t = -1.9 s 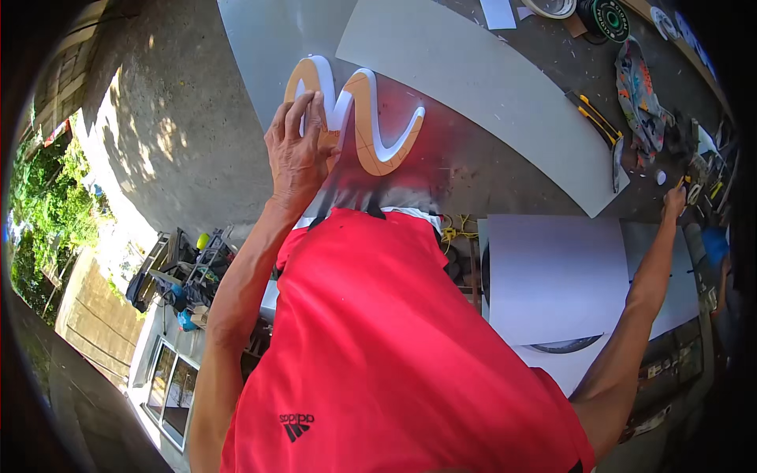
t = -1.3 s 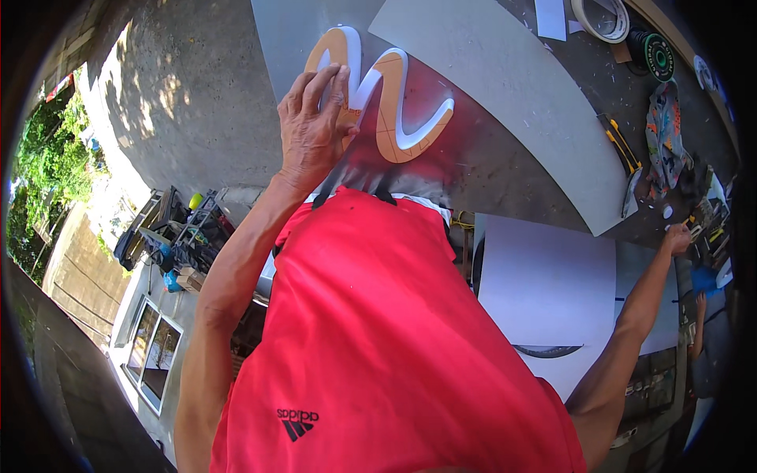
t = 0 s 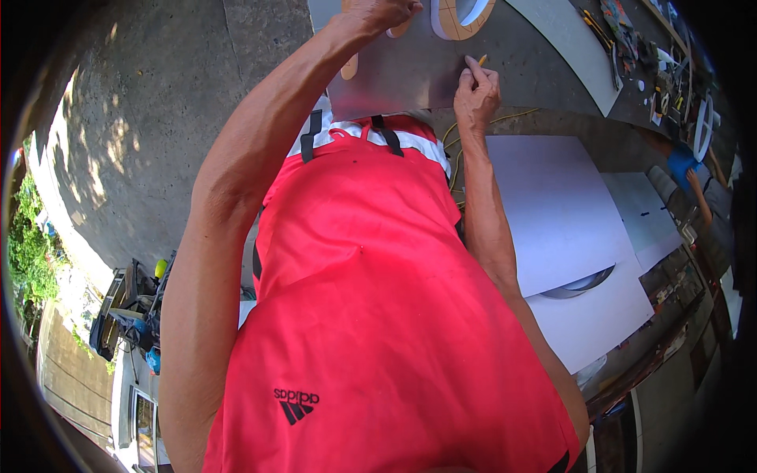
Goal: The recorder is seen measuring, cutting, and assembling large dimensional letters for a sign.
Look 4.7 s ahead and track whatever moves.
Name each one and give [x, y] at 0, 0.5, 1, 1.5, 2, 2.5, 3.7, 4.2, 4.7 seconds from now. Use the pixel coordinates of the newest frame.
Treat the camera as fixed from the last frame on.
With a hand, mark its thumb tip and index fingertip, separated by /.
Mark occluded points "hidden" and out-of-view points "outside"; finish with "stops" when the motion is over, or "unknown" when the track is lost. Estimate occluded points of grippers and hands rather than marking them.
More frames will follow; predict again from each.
yellow pencil: [481, 61] [445, 50] [415, 43] [404, 36] [380, 56] [390, 46] outside outside outside
left hand: [407, 4]/outside outside [397, 3]/outside [397, 3]/outside [399, 3]/outside outside [406, 26]/outside stops
right hand: [464, 73]/[464, 59] [421, 62]/[431, 43] [409, 52]/[415, 44] [404, 41]/[406, 40] [378, 63]/[382, 62] [394, 54]/[397, 50] outside outside outside

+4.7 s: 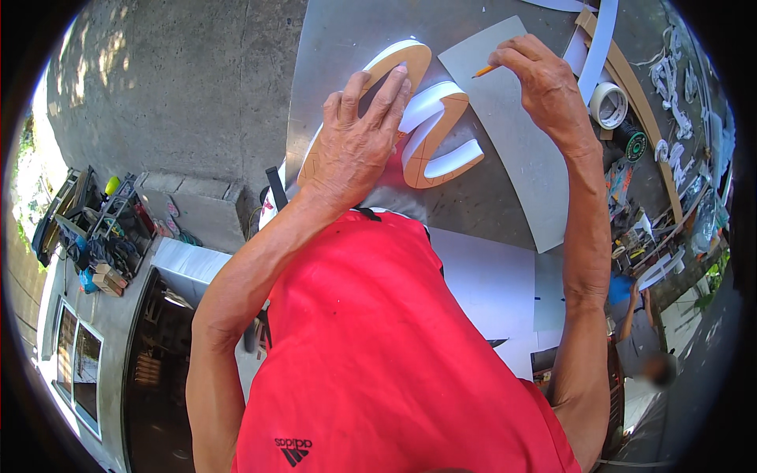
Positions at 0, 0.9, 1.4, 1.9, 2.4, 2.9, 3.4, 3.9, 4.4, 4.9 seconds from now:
thick script letter m with brown face and white sides: [412, 116] [412, 116] [412, 116] [412, 116] [412, 116] [412, 116] [412, 116] [412, 116] [391, 118] [388, 118]
yellow pencil: [487, 70] [488, 33] [395, 40] [466, 28] [496, 43] [551, 121] [539, 133] stops
left hand: [382, 146]/[410, 84] [390, 136]/[408, 87] [395, 133]/[410, 89] [394, 133]/[409, 89] [386, 141]/[407, 87] [364, 145]/[395, 81] [369, 139]/[388, 77] [453, 125]/[458, 70] [446, 113]/[453, 50] [436, 108]/[452, 45]
right hand: [518, 68]/[495, 60] [519, 40]/[507, 29] [421, 34]/[403, 24] [494, 22]/[476, 15] [523, 53]/[514, 42] [544, 140]/[553, 127] [532, 147]/[549, 137] [471, 169]/[478, 155] [464, 167]/[478, 152] [459, 166]/[476, 151]

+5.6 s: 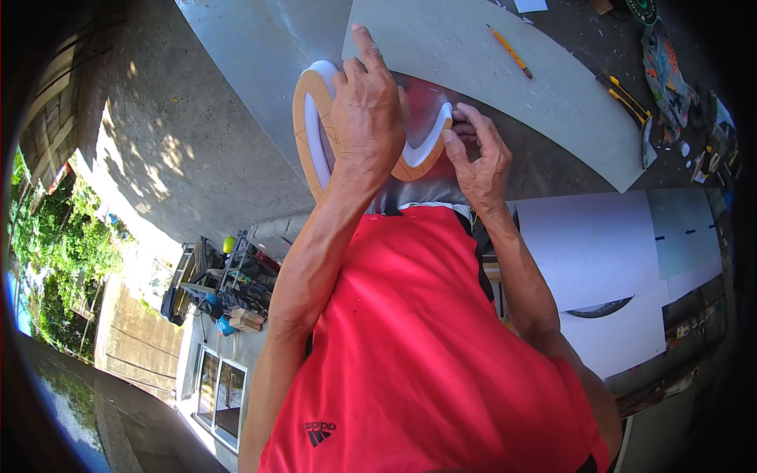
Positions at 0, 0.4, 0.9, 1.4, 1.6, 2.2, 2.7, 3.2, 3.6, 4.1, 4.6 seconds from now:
thick script letter m with brown face and white sides: [361, 128] [361, 129] [351, 133] [372, 126] [368, 129] [380, 116] [380, 111] [378, 107] [400, 79] [387, 100] [387, 110]
left hand: [395, 91]/[354, 30] [392, 89]/[352, 31] [412, 102]/[357, 36] [329, 162]/[300, 137] [325, 163]/[305, 140] [335, 173]/[320, 148] [356, 184]/[319, 168] [349, 180]/[319, 171] [341, 198]/[299, 178] [337, 98]/[310, 81] [339, 110]/[306, 91]
right hand: [446, 132]/[461, 106] [447, 129]/[456, 106] [448, 127]/[457, 106] [457, 127]/[462, 107] [465, 121]/[467, 103] [486, 89]/[487, 74] [498, 73]/[498, 57] [496, 70]/[495, 55] [484, 81]/[484, 65] [480, 95]/[482, 77] [479, 120]/[484, 102]

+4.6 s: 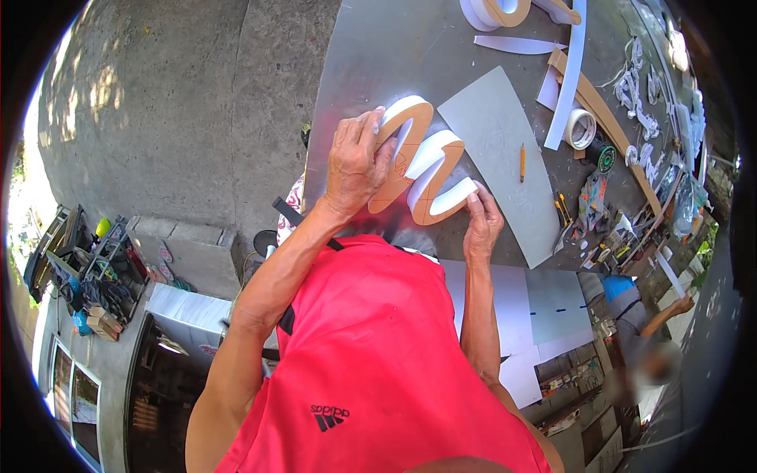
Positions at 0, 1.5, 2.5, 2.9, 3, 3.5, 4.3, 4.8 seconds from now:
yellow pencil: [523, 163] [523, 163] [400, 97] [418, 91] [429, 91] [462, 101] [532, 92] [532, 92]
left hand: [391, 141]/[384, 109] [408, 167]/[416, 132] [414, 177]/[422, 141] [413, 177]/[421, 141] [412, 177]/[420, 141] [409, 173]/[416, 139] [380, 143]/[378, 103] [353, 161]/[357, 127]
right hand: [472, 196]/[474, 184] [501, 183]/[505, 175] [424, 93]/[407, 85] [446, 89]/[427, 81] [458, 92]/[440, 82] [478, 111]/[478, 100] [440, 193]/[471, 184] [446, 172]/[454, 176]

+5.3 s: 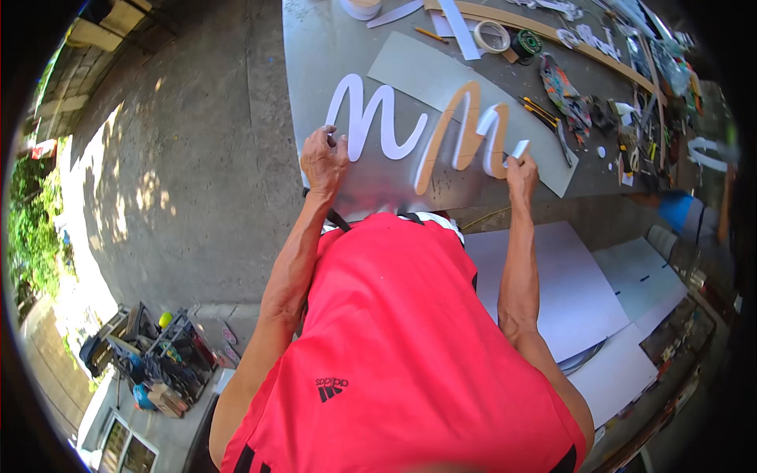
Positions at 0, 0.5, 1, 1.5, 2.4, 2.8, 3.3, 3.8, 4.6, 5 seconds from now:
thick script letter m with brown face and white sides: [471, 136] [490, 132] stops
flat white script letter m cutout: [373, 118] [368, 121] [336, 137] [331, 130] [331, 136] [331, 139] [334, 141] [336, 142] stops
yellow and black utility knife: [541, 114] [541, 114] [541, 114] [551, 84] [398, 105] [394, 111] [385, 108] stops
left hand: [344, 141]/[332, 128] [332, 130]/[321, 116] [309, 117]/[317, 106] [345, 111]/[323, 89] unknown
right hand: [508, 157]/[513, 160] [538, 150]/[543, 154] [551, 128]/[555, 112] [554, 99]/[556, 87] [401, 119]/[403, 111] [393, 119]/[397, 118] [390, 120]/[395, 115] [391, 122]/[399, 117] stops

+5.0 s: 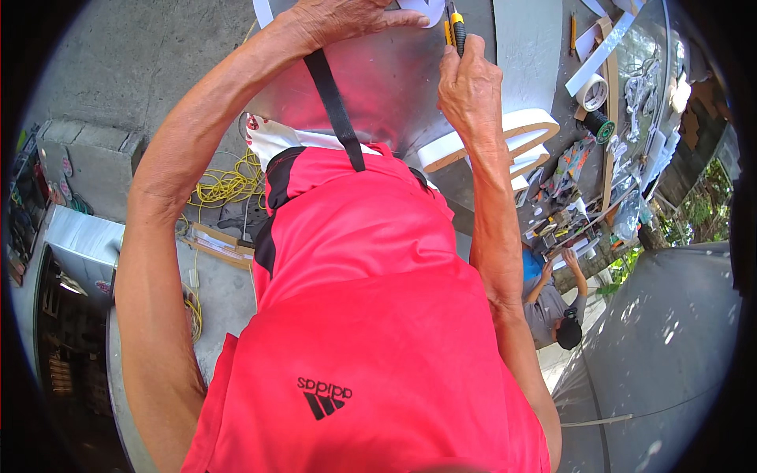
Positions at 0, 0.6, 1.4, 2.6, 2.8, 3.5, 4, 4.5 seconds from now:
yellow and black utility knife: [457, 30] [457, 30] [454, 35] [449, 46] [448, 51] [468, 22] [464, 22] [456, 54]
right hand: [446, 49]/[459, 58] [446, 47]/[458, 56] [441, 53]/[455, 61] [436, 60]/[450, 70] [434, 66]/[447, 75] [462, 42]/[472, 48] [458, 41]/[471, 47] [451, 74]/[464, 80]

